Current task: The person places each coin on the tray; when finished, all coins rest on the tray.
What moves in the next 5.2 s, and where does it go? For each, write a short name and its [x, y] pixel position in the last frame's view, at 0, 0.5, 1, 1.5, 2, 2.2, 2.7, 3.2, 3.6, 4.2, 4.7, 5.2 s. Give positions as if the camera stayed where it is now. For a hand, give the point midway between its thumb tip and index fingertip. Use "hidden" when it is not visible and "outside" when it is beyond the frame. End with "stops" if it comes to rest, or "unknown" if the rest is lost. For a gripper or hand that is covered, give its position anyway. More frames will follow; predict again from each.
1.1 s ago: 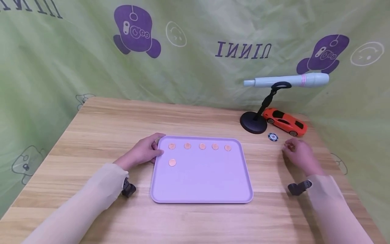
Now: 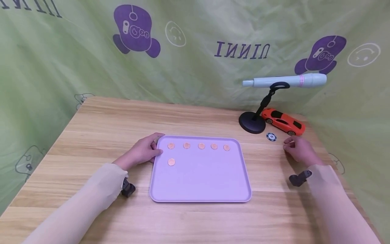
copper coin: [286, 145] [287, 145] [284, 145] [262, 141] [224, 151] [211, 156] [192, 162] [185, 162] stops
right hand: [287, 146] [287, 147] [284, 145] [261, 142] [225, 150] [212, 155] [191, 162] [185, 163] [185, 162] [186, 161] [206, 151] [244, 149]

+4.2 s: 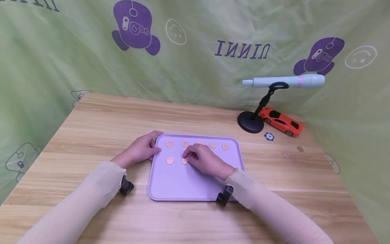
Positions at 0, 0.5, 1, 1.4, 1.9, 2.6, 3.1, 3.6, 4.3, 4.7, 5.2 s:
copper coin: [293, 158] [293, 158] [293, 158] hidden hidden [292, 158] [294, 160] [294, 162] [270, 149] [235, 150] [206, 158]
right hand: [185, 160] [205, 150] [243, 148] [282, 148] [288, 157] [293, 158] [294, 160] [298, 161] [268, 149] [234, 152] [206, 159]

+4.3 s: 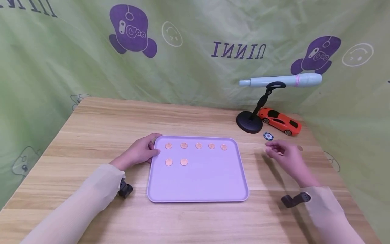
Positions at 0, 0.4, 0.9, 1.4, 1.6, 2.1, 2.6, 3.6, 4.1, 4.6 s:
copper coin: [268, 148] [233, 151] [205, 159] [199, 161] stops
right hand: [267, 149] [233, 152] [204, 160] [198, 163] [198, 163] [198, 164] [199, 163] [276, 154] [286, 155] [285, 155]

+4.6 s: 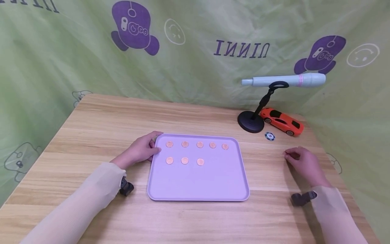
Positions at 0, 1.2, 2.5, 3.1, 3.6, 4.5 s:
copper coin: [286, 154] [284, 155] [217, 161] stops
right hand: [287, 156] [283, 154] [216, 162] [213, 164] [213, 163] [245, 151]

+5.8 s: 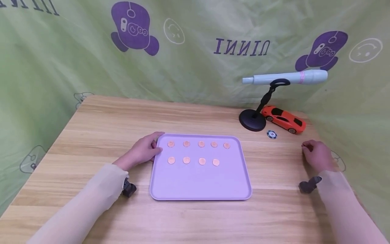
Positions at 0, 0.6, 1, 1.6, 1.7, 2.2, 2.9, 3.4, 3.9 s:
copper coin: hidden [305, 147] [305, 148] [306, 149] [306, 148] [304, 148] [254, 145] [232, 158] [230, 162]
right hand: [306, 146] [309, 147] [309, 149] [309, 149] [308, 149] [303, 148] [254, 145] [232, 160] [230, 164]

